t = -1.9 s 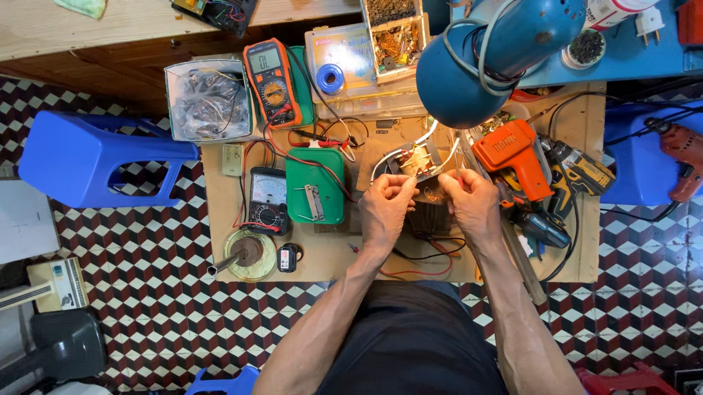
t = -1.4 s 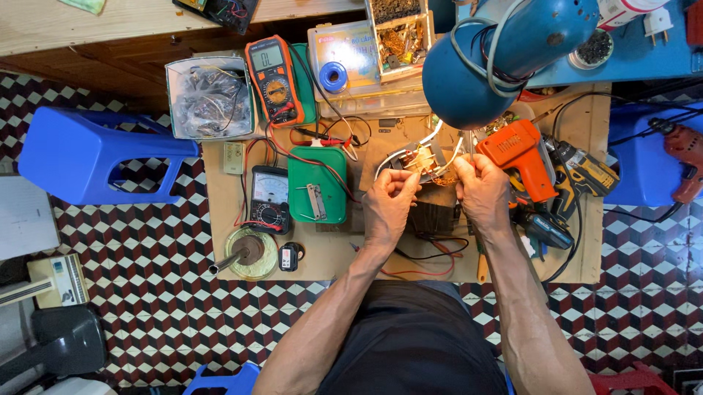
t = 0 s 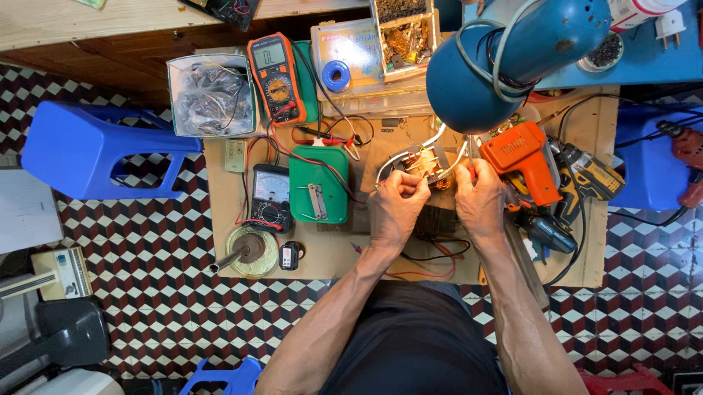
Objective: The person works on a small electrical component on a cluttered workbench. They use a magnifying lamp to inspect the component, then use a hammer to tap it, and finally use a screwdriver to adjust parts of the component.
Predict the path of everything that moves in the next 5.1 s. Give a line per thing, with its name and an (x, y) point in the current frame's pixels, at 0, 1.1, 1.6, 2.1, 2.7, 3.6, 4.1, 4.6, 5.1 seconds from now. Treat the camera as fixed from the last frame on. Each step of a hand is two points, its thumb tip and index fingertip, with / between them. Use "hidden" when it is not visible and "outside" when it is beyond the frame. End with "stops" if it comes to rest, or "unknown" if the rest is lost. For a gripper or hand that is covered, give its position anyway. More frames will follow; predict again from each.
left hand: (426, 180)/(417, 184) (424, 185)/(414, 188) (423, 184)/(414, 186) (397, 184)/(394, 178) (533, 264)/(526, 234) outside (544, 249)/(519, 256) (517, 198)/(517, 220) (509, 165)/(506, 160)
right hand: (460, 165)/(464, 168) (480, 199)/(483, 187) (491, 230)/(510, 214) (520, 238)/(527, 220) (531, 253)/(520, 237) (421, 333)/(405, 309) (551, 250)/(534, 258) (622, 167)/(636, 144) outside

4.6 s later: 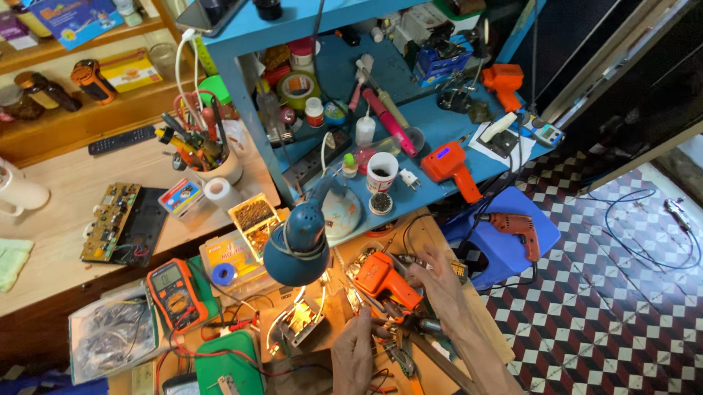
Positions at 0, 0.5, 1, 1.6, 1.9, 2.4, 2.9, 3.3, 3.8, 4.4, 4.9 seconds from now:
small transformer with white leads: (301, 320) (301, 320) (301, 320) (301, 320) (301, 320) (301, 320) (301, 320) (301, 320) (285, 325) stops
black magnifying glass on clip stand: (467, 79) (467, 79) (459, 66) (492, 43) (540, 106) (477, 287) (390, 372) (353, 393) (351, 356) (364, 336) (356, 332)
left hand: (364, 314)/(380, 329) (374, 288)/(376, 284) unknown
right hand: (415, 266)/(426, 247) (486, 149)/(471, 161) (459, 68)/(472, 54) (484, 51)/(478, 56) (519, 125)/(505, 138) (461, 281)/(450, 282) (408, 359)/(397, 355) (382, 380)/(372, 376) (372, 345)/(363, 341) (378, 327)/(368, 329) (374, 327)/(365, 329)

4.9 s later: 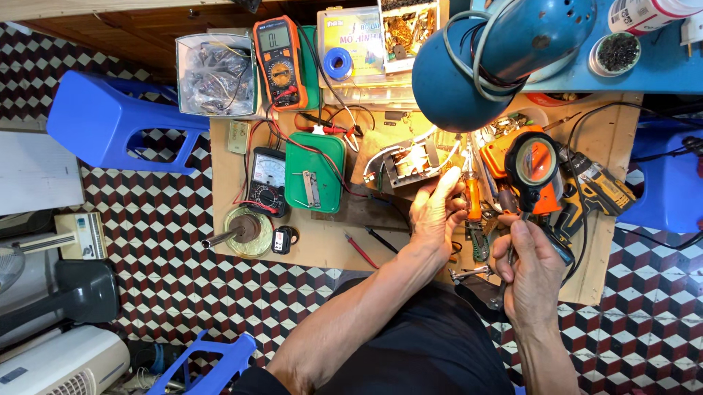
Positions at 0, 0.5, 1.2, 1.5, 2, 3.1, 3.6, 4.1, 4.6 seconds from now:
small transformer with white leads: (411, 163) (411, 163) (411, 163) (411, 163) (409, 161) (404, 164) (400, 166) stops
black magnifying glass on clip stand: (516, 228) (507, 224) (504, 226) (485, 221) (464, 220) (445, 219) stops
left hand: (451, 178)/(449, 180) (451, 189)/(438, 185) (436, 186)/(436, 186) (414, 182)/(422, 186) (411, 176)/(417, 184) (407, 177)/(409, 180) stops
right hand: (521, 225)/(503, 219) (511, 224)/(495, 217) (505, 228)/(491, 220) (486, 222)/(473, 215) (462, 220)/(457, 204) (442, 228)/(442, 209) stops

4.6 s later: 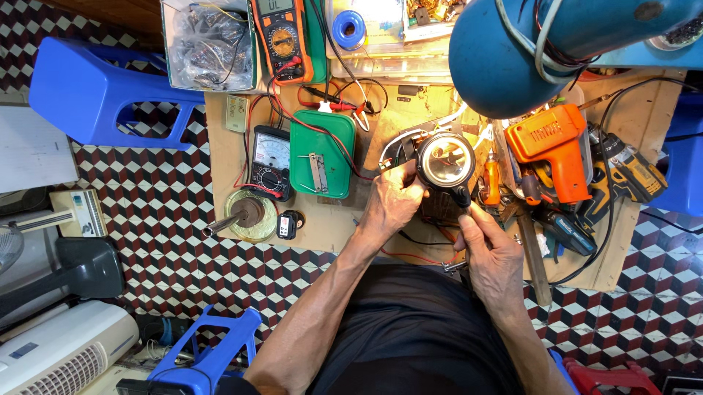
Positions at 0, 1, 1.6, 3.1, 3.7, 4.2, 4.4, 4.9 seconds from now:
small transformer with white leads: (415, 154) (416, 153) (418, 155) (442, 142) stops
black magnifying glass on clip stand: (467, 211) (461, 208) (457, 208) outside outside outside stops
left hand: (426, 171)/(431, 168) (428, 177)/(430, 173) (428, 181)/(431, 175) (442, 173)/(449, 172) (500, 158)/(509, 156) (484, 163)/(495, 162) (482, 163)/(492, 157) (461, 180)/(468, 172)
right hand: (464, 222)/(463, 202) (465, 225)/(464, 206) (466, 225)/(466, 207) outside outside (520, 145)/(510, 158) (517, 125)/(511, 134) (529, 117)/(522, 123)

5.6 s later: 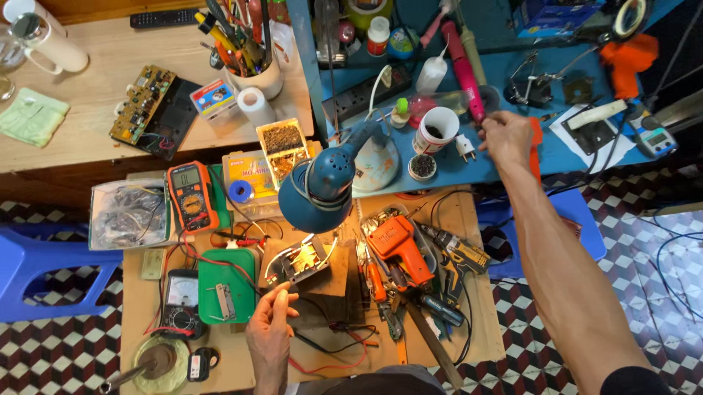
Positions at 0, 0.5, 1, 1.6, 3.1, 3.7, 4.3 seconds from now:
left hand: (282, 296)/(288, 286) (292, 289)/(268, 257) (292, 282)/(277, 256) (300, 285)/(275, 270) (298, 277)/(286, 250) (298, 276)/(286, 248) (293, 274)/(289, 245)
right hand: (489, 117)/(487, 116) (370, 252)/(367, 257) (323, 273)/(324, 272) (319, 263)/(320, 263) (326, 265)/(324, 266) (324, 265)/(323, 265) (319, 260)/(317, 260)

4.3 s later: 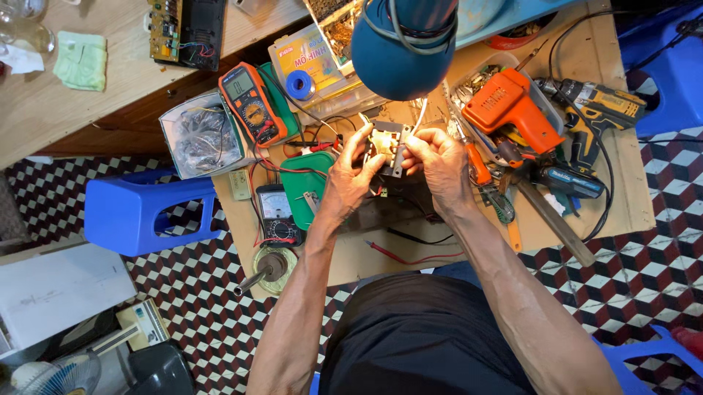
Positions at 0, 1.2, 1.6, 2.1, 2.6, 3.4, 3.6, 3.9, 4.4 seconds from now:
left hand: (381, 159)/(370, 125) (376, 154)/(368, 124) (375, 154)/(366, 124) (385, 156)/(375, 126) (367, 154)/(355, 129) (368, 156)/(358, 134) (368, 155)/(355, 133) (369, 156)/(355, 132) (372, 160)/(357, 133)
right hand: (410, 139)/(407, 140) (407, 133)/(402, 136) (415, 132)/(406, 134) (405, 152)/(404, 141) (401, 151)/(407, 131) (421, 149)/(420, 129) (489, 158)/(485, 153) (481, 192)/(481, 186) (455, 177)/(465, 174)

